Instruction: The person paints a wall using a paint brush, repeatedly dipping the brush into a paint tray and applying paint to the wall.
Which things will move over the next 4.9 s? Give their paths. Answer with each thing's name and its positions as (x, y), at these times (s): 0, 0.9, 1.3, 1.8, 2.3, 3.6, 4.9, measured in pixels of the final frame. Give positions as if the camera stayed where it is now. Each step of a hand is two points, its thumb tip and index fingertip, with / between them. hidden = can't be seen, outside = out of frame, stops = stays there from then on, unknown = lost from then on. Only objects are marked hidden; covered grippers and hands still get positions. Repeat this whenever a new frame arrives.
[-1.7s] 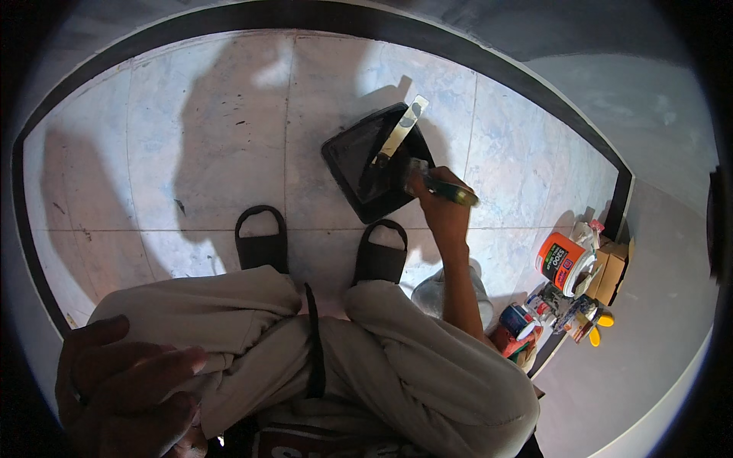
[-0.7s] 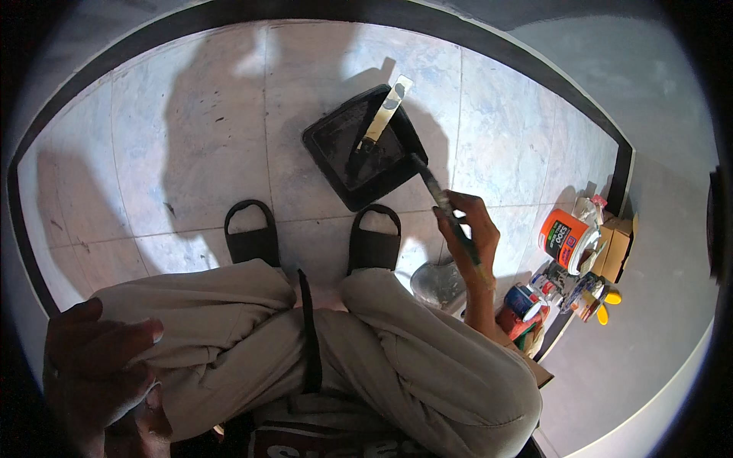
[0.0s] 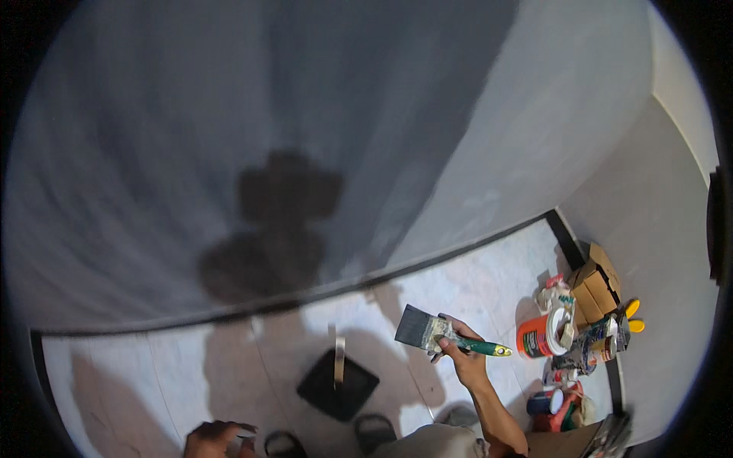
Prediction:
paint brush with green and yellow handle: (449, 337) (496, 182) hidden (512, 118) (523, 112) outside (507, 118)
left hand: (240, 444)/(250, 430) (278, 366)/(280, 362) (278, 362)/(279, 360) (280, 361)/(280, 358) (278, 360)/(276, 357) stops
right hand: (439, 340)/(440, 327) (500, 173)/(477, 125) unknown

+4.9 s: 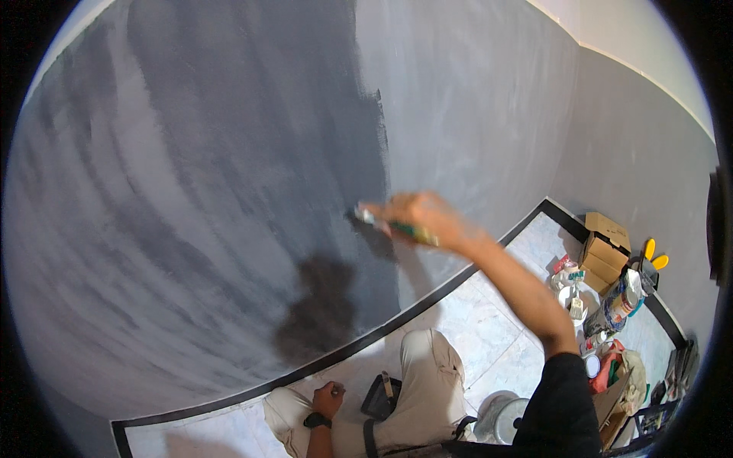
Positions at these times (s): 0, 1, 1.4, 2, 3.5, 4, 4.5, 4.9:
paint brush with green and yellow handle: (389, 224) (420, 293) (443, 330) (431, 369) (405, 329) (412, 325) (388, 340) (391, 339)
left hand: (345, 388)/(342, 386) (344, 386)/(346, 385) (304, 386)/(309, 379) (289, 424)/(293, 418) (365, 457)/(369, 454) stops
right hand: (386, 226)/(370, 205) (406, 305)/(406, 291) (437, 332)/(435, 323) (422, 369)/(425, 361) (404, 319)/(403, 311) (411, 318)/(410, 310) (386, 330)/(387, 322) (388, 329)/(390, 319)

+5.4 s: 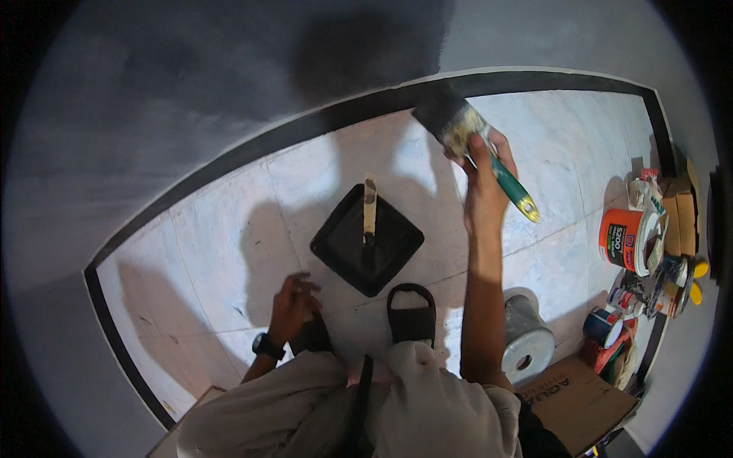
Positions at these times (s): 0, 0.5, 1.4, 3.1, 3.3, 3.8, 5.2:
paint brush with green and yellow handle: (476, 147) (450, 252) (426, 258) (465, 273) (478, 261) (450, 282) (469, 114)
left hand: (305, 293)/(309, 276) (318, 237)/(320, 237) (326, 260)/(323, 254) (328, 257)/(326, 256) (329, 255)/(327, 256) (327, 248)/(326, 250) (274, 313)/(278, 309)
right hand: (475, 137)/(471, 128) (443, 250)/(447, 232) (413, 255)/(420, 236) (459, 269)/(467, 253) (478, 260)/(487, 239) (466, 293)/(436, 287) (470, 97)/(478, 93)

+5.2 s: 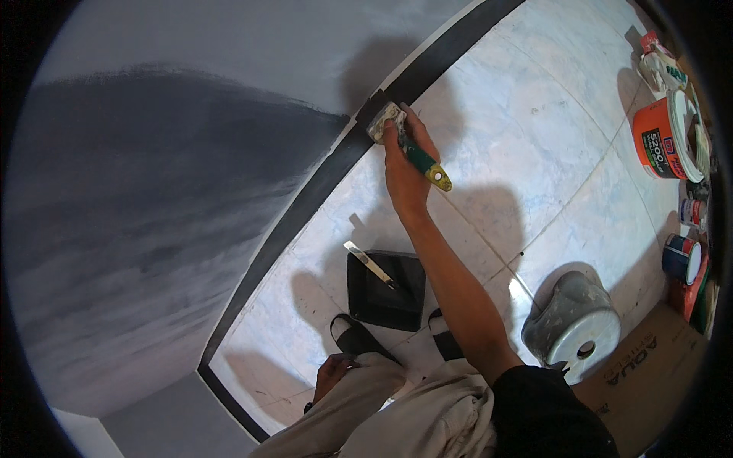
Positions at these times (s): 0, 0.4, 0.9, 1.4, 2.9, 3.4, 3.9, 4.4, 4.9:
paint brush with green and yellow handle: (402, 137) (442, 160) (499, 190) (494, 193) (392, 145) (391, 145) (364, 133) (341, 125) (334, 128)
left hand: (346, 362)/(349, 358) (324, 355)/(324, 347) (375, 165)/(381, 116) (355, 163)/(356, 115) (300, 367)/(306, 358) stops
right hand: (390, 124)/(401, 107) (444, 150)/(438, 136) (513, 189)/(498, 169) (509, 191)/(494, 173) (377, 128)/(386, 110) (369, 124)/(379, 105) (357, 118)/(362, 98) (320, 102)/(327, 74) (312, 105)/(321, 78)

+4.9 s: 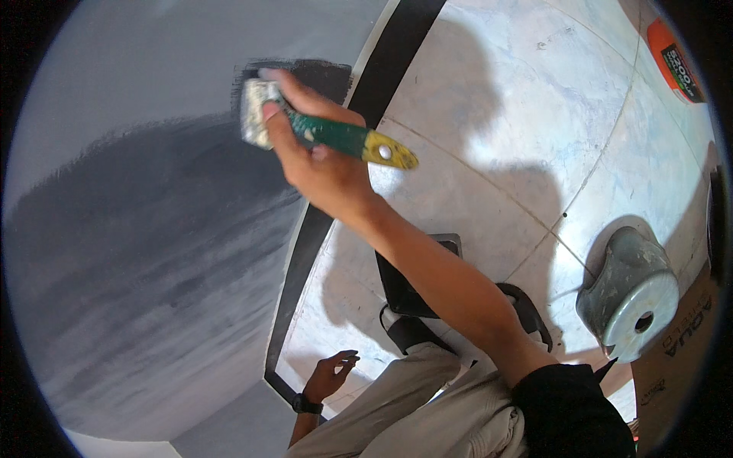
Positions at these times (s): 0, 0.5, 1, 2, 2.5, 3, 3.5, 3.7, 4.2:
paint brush with green and yellow handle: (307, 126) (370, 137) (328, 135) (376, 122) (330, 104) (277, 114) (233, 112) (344, 99) (274, 120)
right hand: (273, 111)/(278, 79) (350, 124)/(355, 102) (296, 118)/(299, 87) (341, 100)/(342, 83) (302, 89)/(306, 60) (252, 109)/(257, 76) (196, 94)/(197, 60) (304, 79)/(314, 55) (242, 110)/(244, 79)

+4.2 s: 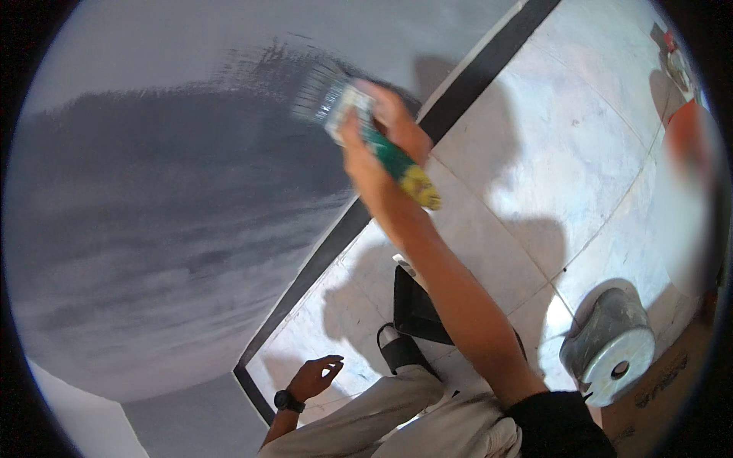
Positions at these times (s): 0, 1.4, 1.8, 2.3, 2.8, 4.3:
paint brush with green and yellow handle: (369, 133) (335, 143) (383, 147) (384, 137) (413, 118) (422, 143)
right hand: (345, 115)/(353, 89) (307, 129)/(283, 76) (359, 139)/(323, 109) (359, 130)/(322, 93) (381, 113)/(347, 77) (406, 124)/(409, 108)

